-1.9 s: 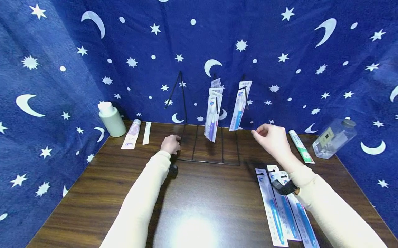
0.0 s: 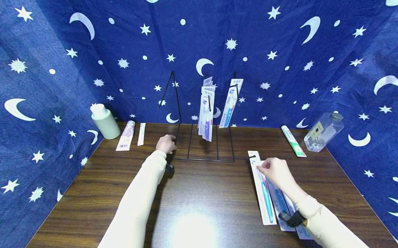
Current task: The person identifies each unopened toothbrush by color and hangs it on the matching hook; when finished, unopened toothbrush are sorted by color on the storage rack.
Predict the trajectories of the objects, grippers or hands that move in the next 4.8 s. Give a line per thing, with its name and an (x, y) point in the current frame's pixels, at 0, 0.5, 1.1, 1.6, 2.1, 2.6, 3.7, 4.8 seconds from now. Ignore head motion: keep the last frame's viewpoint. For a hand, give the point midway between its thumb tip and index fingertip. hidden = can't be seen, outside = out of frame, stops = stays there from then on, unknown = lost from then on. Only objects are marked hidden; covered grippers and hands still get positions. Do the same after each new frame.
packaged blue toothbrush: (262, 187) (257, 166) (240, 136) (233, 128) (231, 116) (229, 108) (232, 109) (232, 109)
right hand: (261, 170) (264, 155) (248, 131) (239, 122) (237, 111) (236, 104) (263, 142) (275, 178)

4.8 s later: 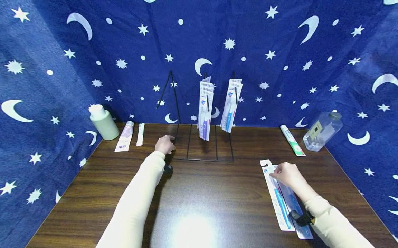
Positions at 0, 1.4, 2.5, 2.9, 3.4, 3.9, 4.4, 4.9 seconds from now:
packaged blue toothbrush: (277, 194) (263, 160) (229, 123) (228, 122) (228, 112) stops
right hand: (275, 178) (270, 151) (238, 120) (235, 114) (235, 105) (241, 111) (259, 133) (278, 165)

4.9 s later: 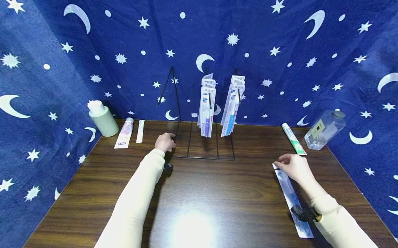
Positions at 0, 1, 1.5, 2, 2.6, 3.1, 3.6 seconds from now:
packaged blue toothbrush: (292, 200) (292, 200) (291, 194) (279, 162) (251, 130) (235, 125) (233, 118)
right hand: (280, 164) (288, 182) (289, 175) (285, 151) (260, 126) (243, 120) (240, 115)

